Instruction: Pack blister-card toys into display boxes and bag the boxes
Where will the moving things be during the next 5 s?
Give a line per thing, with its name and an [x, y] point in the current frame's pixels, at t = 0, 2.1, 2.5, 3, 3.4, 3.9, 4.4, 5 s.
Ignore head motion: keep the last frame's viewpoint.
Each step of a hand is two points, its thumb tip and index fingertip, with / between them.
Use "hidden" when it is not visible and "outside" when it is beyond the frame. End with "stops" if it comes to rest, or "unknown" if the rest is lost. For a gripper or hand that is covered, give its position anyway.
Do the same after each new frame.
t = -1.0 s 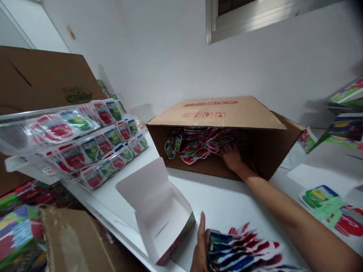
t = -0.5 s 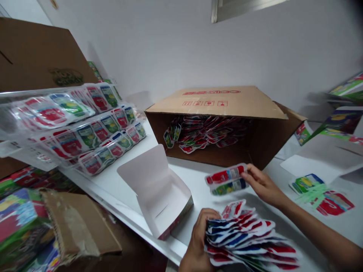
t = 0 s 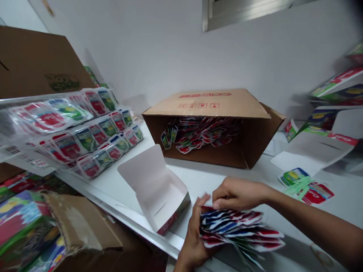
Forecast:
stack of red and green toy packets: [237, 229] [237, 227] [238, 223] [234, 220] [235, 219] [235, 217] [234, 216] [236, 218]
red and green toy packet: hidden [222, 175] [220, 197] hidden hidden hidden hidden hidden
left hand: [226, 243]/[212, 211] [228, 249]/[214, 215] [225, 242]/[214, 213] [232, 250]/[216, 202] [228, 239]/[213, 202] [232, 253]/[215, 200] [232, 250]/[215, 200] [235, 259]/[210, 195]
right hand: [217, 208]/[222, 212] [224, 165]/[226, 174] [237, 193]/[231, 196] [245, 173]/[232, 178] [304, 238]/[262, 194] [256, 237]/[265, 201] [252, 240]/[247, 183] [250, 253]/[256, 200]

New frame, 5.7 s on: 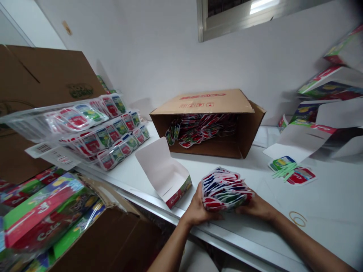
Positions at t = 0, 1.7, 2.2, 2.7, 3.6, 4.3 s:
Cola and Sprite display box: [172, 183] [172, 183] [172, 189] [176, 186] [188, 197] [188, 195]
stack of red and green toy packets: [225, 190] [165, 179] [167, 178] [174, 176] [187, 193] [187, 191]
left hand: [223, 220]/[210, 178] [164, 175]/[159, 172] [163, 181]/[152, 172] [153, 181]/[158, 178] [179, 217]/[164, 205] [206, 214]/[192, 192]

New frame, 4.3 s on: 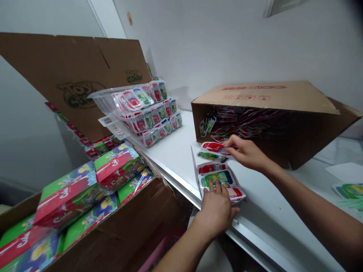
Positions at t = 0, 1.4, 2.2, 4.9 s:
Cola and Sprite display box: [220, 186] [219, 184] [219, 184] [229, 194]
stack of red and green toy packets: [220, 182] [218, 181] [219, 182] [233, 184]
red and green toy packet: [216, 151] [211, 152] [215, 171] hidden
left hand: [239, 210]/[225, 184] [237, 208]/[227, 192] [239, 207]/[225, 189] [201, 187]/[203, 177]
right hand: [226, 152]/[224, 152] [227, 151]/[224, 152] [223, 163]/[222, 163] [258, 187]/[256, 173]

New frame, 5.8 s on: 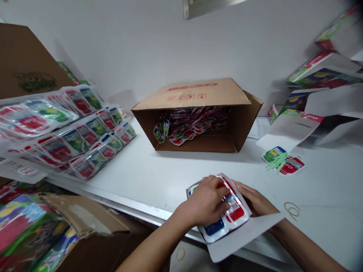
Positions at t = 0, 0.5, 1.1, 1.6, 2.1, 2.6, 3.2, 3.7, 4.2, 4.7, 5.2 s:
left hand: [230, 202]/[232, 195] [225, 177]/[223, 172] [185, 182]/[183, 182] [200, 201]/[186, 196] [210, 254]/[200, 206] [198, 199]/[191, 186] [197, 199]/[192, 188] [199, 200]/[194, 190] [198, 196]/[195, 189] [196, 182]/[201, 184] [198, 181]/[204, 186]
right hand: [236, 184]/[224, 179] [231, 192]/[226, 183] [232, 200]/[220, 187] [231, 205]/[219, 189] [251, 234]/[228, 196] [233, 212]/[224, 185] [211, 195]/[204, 184] [210, 191]/[205, 186] [209, 189]/[204, 188] [223, 180]/[219, 181] [221, 178]/[220, 174]

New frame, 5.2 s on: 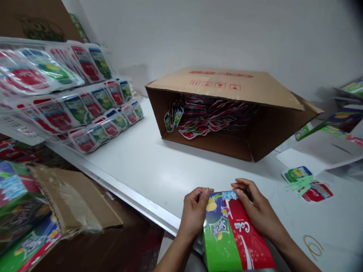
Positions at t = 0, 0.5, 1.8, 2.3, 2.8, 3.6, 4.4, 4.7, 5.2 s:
Cola and Sprite display box: [233, 230] [233, 227] hidden [247, 215] [242, 224] stops
clear plastic bag: hidden hidden [281, 130] [362, 102] outside [263, 169] [249, 167] [252, 190] [292, 255]
left hand: [211, 188]/[214, 193] [220, 193]/[222, 190] unknown
right hand: [237, 189]/[235, 183] [264, 201]/[246, 190] [269, 132]/[270, 132] outside unknown

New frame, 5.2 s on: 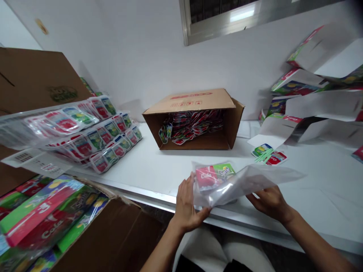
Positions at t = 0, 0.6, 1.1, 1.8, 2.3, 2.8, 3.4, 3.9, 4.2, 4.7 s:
Cola and Sprite display box: [217, 184] [219, 183] [219, 184] [218, 184] [218, 184] [219, 183] [218, 182] [218, 183] [211, 175] [209, 177]
clear plastic bag: [238, 184] [211, 180] [215, 171] [214, 166] [217, 169] [220, 168] [221, 172] [218, 178] [209, 163] [210, 184]
left hand: [206, 202]/[193, 173] [209, 193]/[203, 177] [209, 196]/[194, 166] [210, 196]/[195, 167] [210, 196]/[195, 167] [210, 193]/[201, 170] [212, 192]/[192, 168] [216, 204]/[198, 179] [207, 175]/[196, 164] [203, 190]/[191, 176]
right hand: [248, 190]/[244, 189] [235, 191]/[236, 160] [240, 194]/[237, 170] [235, 169]/[232, 160] [239, 179]/[235, 180] [235, 188]/[231, 173] [232, 193]/[228, 172] [228, 198]/[223, 178] [222, 177]/[222, 162] [223, 188]/[225, 178]

